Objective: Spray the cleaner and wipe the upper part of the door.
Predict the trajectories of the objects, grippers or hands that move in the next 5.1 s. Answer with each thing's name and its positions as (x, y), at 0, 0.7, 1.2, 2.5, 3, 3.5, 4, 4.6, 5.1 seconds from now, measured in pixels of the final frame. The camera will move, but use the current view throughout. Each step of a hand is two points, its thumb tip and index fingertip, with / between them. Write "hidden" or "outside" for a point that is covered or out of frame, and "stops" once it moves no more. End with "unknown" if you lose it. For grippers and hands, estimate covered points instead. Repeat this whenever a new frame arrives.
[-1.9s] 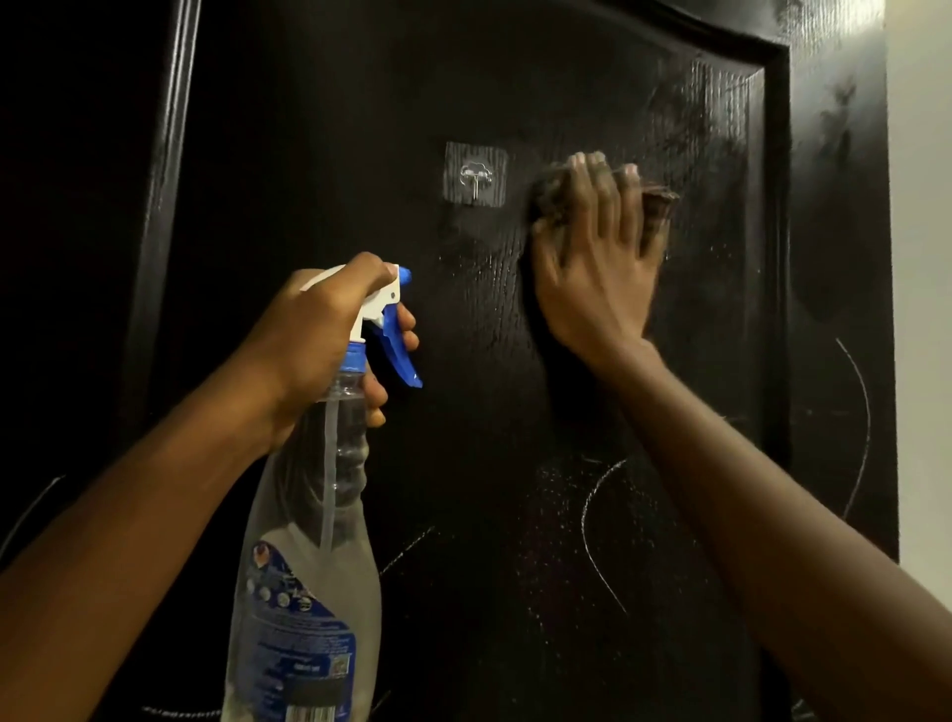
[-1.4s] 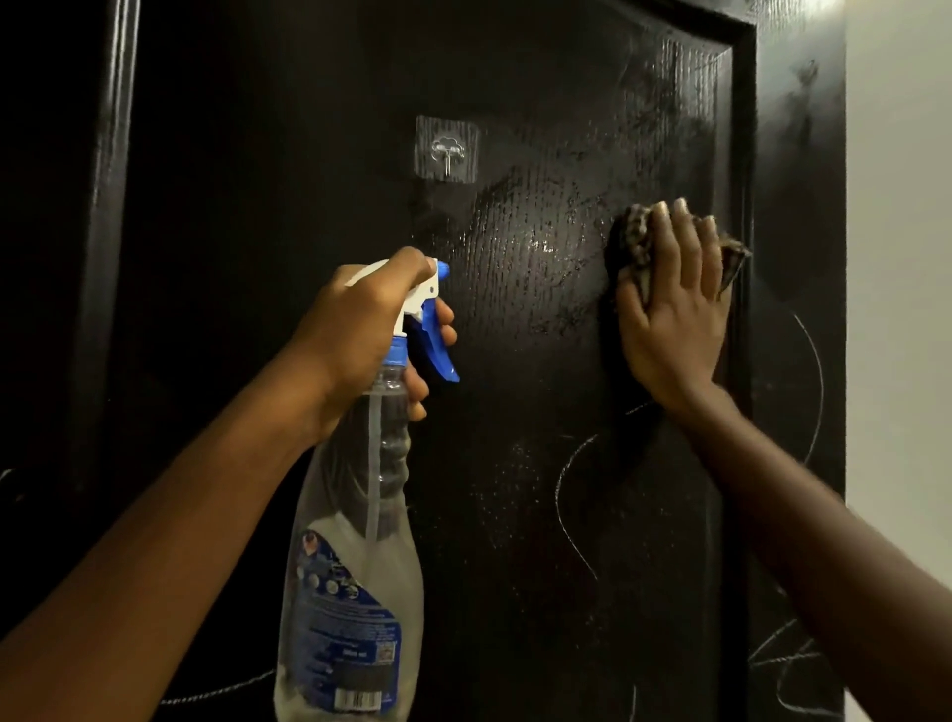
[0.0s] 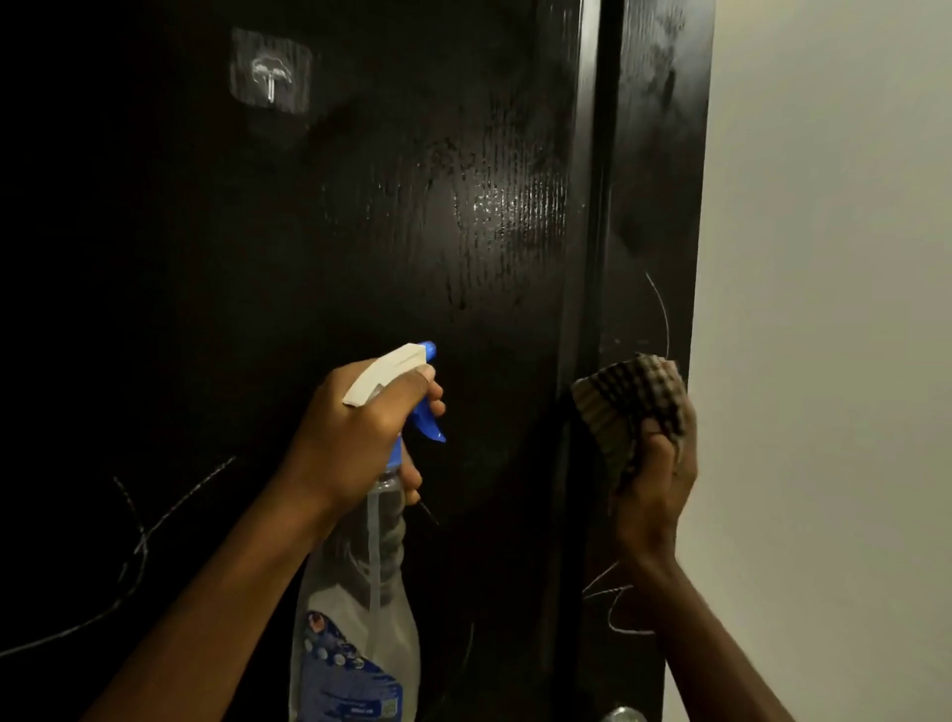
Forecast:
clear spray bottle with blue trigger: (366, 558) (540, 557) (502, 527) (491, 542) (522, 651) (495, 696) (499, 716) outside outside
checkered cloth: (632, 409) (791, 392) (638, 390) (688, 361) (685, 434) (643, 568) (627, 569) (618, 594) (608, 491)
left hand: (425, 366)/(441, 396) (624, 368)/(622, 409) (569, 341)/(574, 380) (554, 363)/(558, 399) (598, 479)/(601, 520) (551, 506)/(558, 545) (540, 526)/(552, 561) (500, 549)/(510, 585) (467, 539)/(477, 585)
right hand: (650, 424)/(656, 377) (817, 382)/(832, 361) (596, 423)/(610, 362) (651, 389)/(667, 326) (677, 445)/(679, 389) (596, 595)/(620, 534) (587, 599)/(608, 541) (564, 604)/(618, 559) (569, 507)/(605, 454)

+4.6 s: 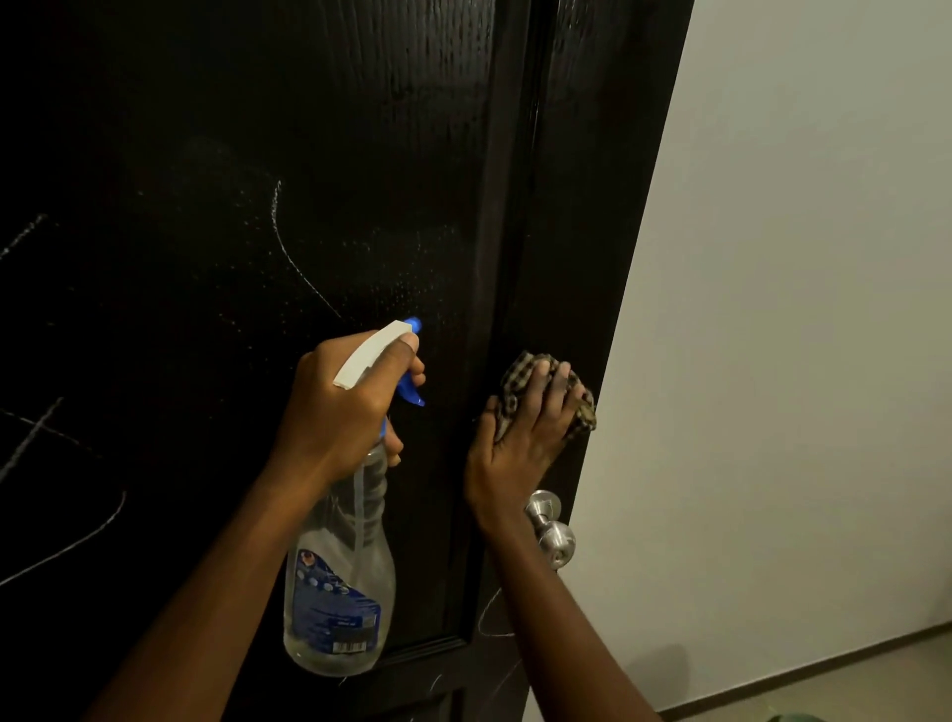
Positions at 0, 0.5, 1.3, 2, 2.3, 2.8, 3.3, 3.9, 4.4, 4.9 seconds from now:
clear spray bottle with blue trigger: (348, 514) (288, 527) (11, 572) outside outside outside outside outside outside outside
checkered cloth: (544, 395) (542, 287) (465, 259) (415, 218) (178, 220) (267, 154) (356, 306) (123, 417) (38, 366) outside
left hand: (407, 337)/(419, 374) (364, 322)/(378, 372) (79, 308)/(139, 364) (41, 245)/(86, 320) outside outside outside outside outside outside
right hand: (491, 404)/(549, 362) (497, 304)/(544, 245) (407, 288)/(439, 213) (356, 229)/(405, 157) (120, 281)/(100, 179) (198, 193)/(229, 88) (307, 343)/(323, 256) (95, 475)/(24, 398) (17, 432)/outside outside

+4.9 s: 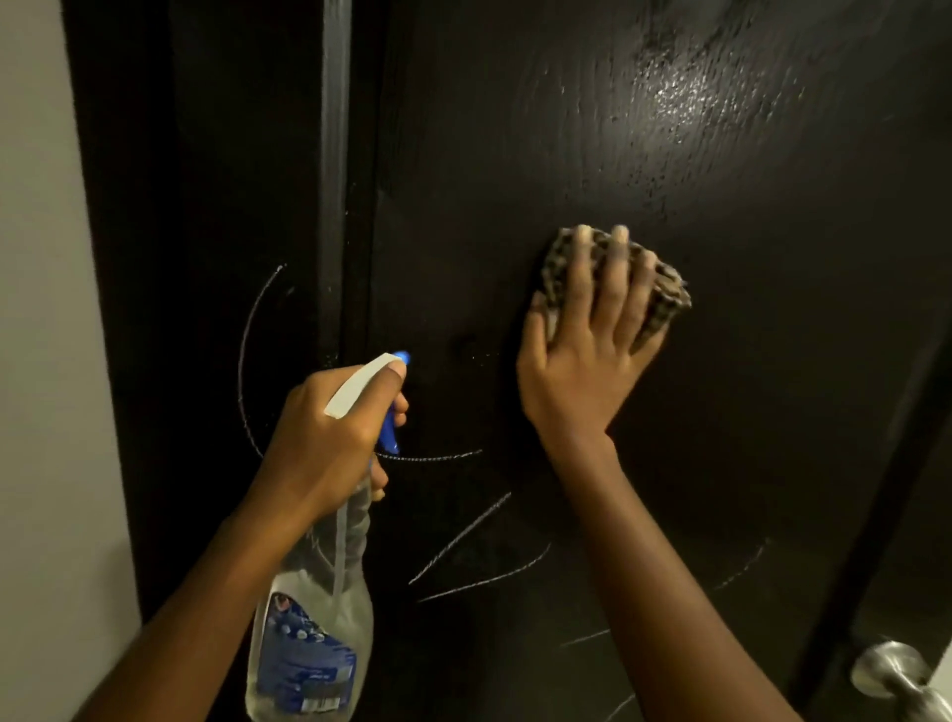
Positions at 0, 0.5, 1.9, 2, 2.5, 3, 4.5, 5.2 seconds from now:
clear spray bottle with blue trigger: (324, 554) (254, 532) (149, 452) (146, 453) (170, 489) (206, 495) outside outside
checkered cloth: (611, 283) (601, 399) (487, 199) (459, 215) (420, 336) (539, 456) (260, 201) (199, 70)
left hand: (397, 361)/(406, 413) (324, 340)/(346, 391) (224, 276)/(254, 325) (221, 278)/(251, 328) (251, 309)/(277, 360) (286, 321)/(309, 370) (45, 250)/(83, 311) (48, 179)/(92, 243)
right hand: (540, 310)/(591, 238) (539, 413)/(596, 359) (431, 229)/(477, 151) (398, 242)/(439, 165) (364, 361)/(390, 289) (489, 465)/(534, 417) (211, 245)/(217, 160) (159, 127)/(155, 27)

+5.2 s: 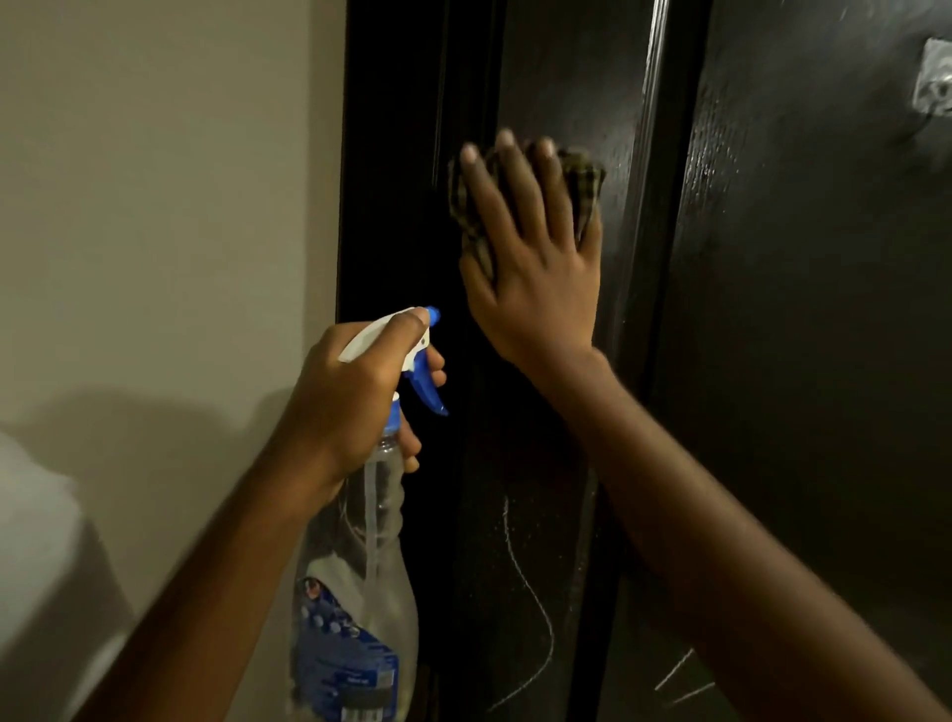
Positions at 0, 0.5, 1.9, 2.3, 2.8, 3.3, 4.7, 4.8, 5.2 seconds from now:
clear spray bottle with blue trigger: (360, 536) (375, 618) (434, 560) (442, 577) (433, 715) outside (333, 708) (350, 709) (460, 693)
checkered cloth: (525, 197) (598, 297) (651, 385) (659, 349) (629, 540) (598, 489) (540, 504) (572, 542) (721, 483)
left hand: (421, 311)/(438, 369) (438, 383)/(458, 440) (502, 358)/(519, 409) (505, 382)/(521, 431) (501, 519)/(518, 556) (423, 588)/(430, 633) (399, 523)/(417, 562) (418, 527)/(439, 564) (554, 514)/(564, 563)
right hand: (467, 246)/(484, 157) (544, 342)/(565, 262) (593, 416)/(638, 346) (611, 381)/(650, 314) (587, 569)/(619, 501) (551, 513)/(596, 450) (501, 537)/(516, 472) (533, 570)/(546, 510) (683, 505)/(732, 448)

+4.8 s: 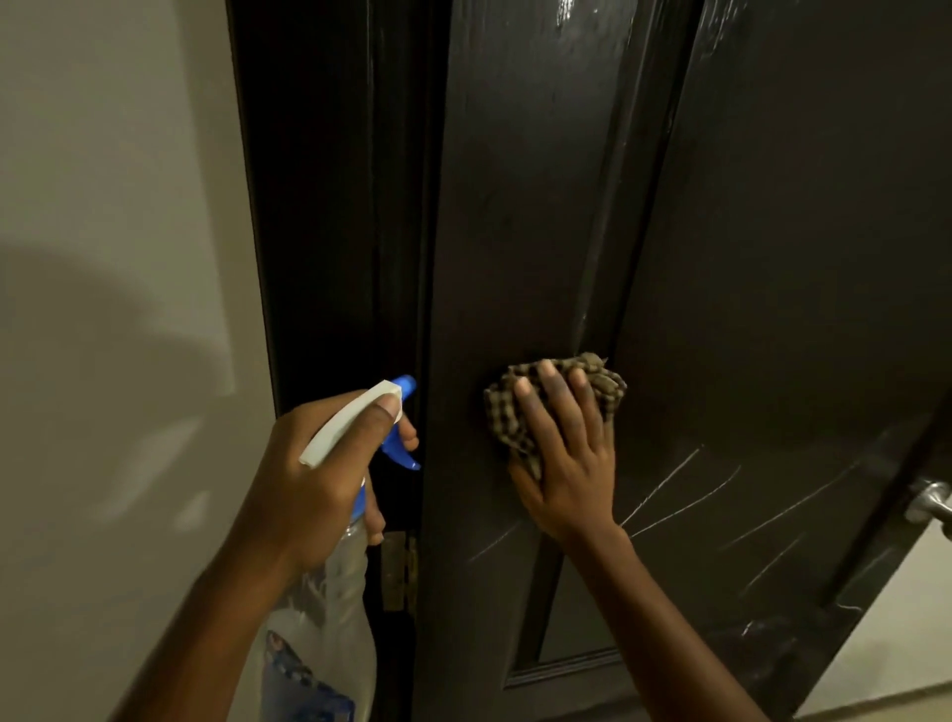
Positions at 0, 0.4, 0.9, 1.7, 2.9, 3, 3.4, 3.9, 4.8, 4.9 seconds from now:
clear spray bottle with blue trigger: (327, 588) (449, 558) (427, 539) (423, 535) (365, 663) (354, 679) (287, 682) (273, 681) (364, 659) (380, 668)
checkered cloth: (553, 405) (712, 333) (623, 381) (604, 440) (602, 434) (601, 435) (475, 480) (524, 420) (506, 511) (518, 505)
left hand: (385, 396)/(413, 436) (545, 371)/(554, 423) (509, 354)/(516, 407) (493, 374)/(508, 418) (455, 501)/(465, 528) (448, 508)/(453, 545) (355, 511)/(369, 541) (339, 499)/(366, 527) (430, 490)/(447, 515) (437, 496)/(457, 523)
right hand: (510, 437)/(527, 373) (670, 359)/(727, 296) (573, 414)/(608, 351) (556, 456)/(585, 402) (560, 460)/(590, 401) (559, 459)/(593, 399) (425, 510)/(453, 445) (477, 436)/(525, 386) (472, 534)/(487, 480) (491, 530)/(504, 477)

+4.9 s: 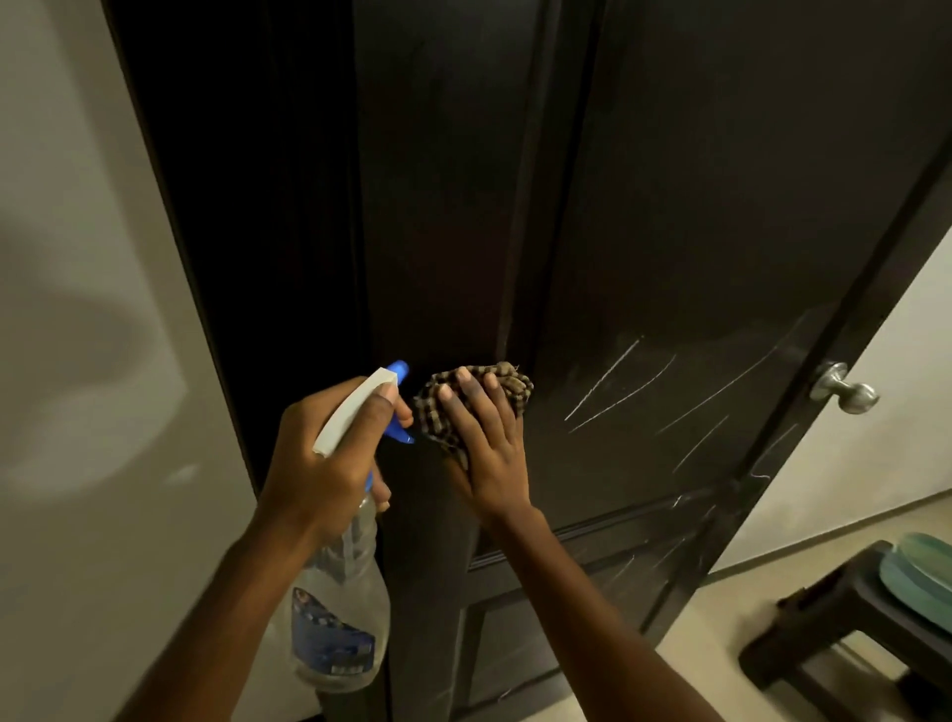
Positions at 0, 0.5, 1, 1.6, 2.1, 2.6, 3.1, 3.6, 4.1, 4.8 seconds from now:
clear spray bottle with blue trigger: (344, 543) (492, 560) (496, 528) (497, 505) (552, 500) (621, 488) (656, 454) (746, 458) (786, 462) (708, 499)
checkered cloth: (472, 402) (677, 406) (658, 326) (684, 318) (722, 335) (745, 342) (723, 355) (872, 333) (829, 293) (785, 362)
left hand: (386, 387)/(409, 414) (560, 398)/(566, 438) (539, 379)/(534, 410) (530, 365)/(537, 391) (579, 362)/(578, 390) (639, 352)/(645, 384) (687, 339)/(682, 368) (777, 346)/(772, 374) (781, 352)/(781, 374) (747, 391)/(736, 412)
right hand: (447, 427)/(456, 376) (658, 427)/(707, 373) (621, 341)/(671, 299) (648, 323)/(700, 294) (694, 336)/(741, 314) (708, 353)/(757, 315) (691, 375)/(712, 331) (859, 344)/(892, 314) (790, 315)/(824, 270) (748, 383)/(780, 345)

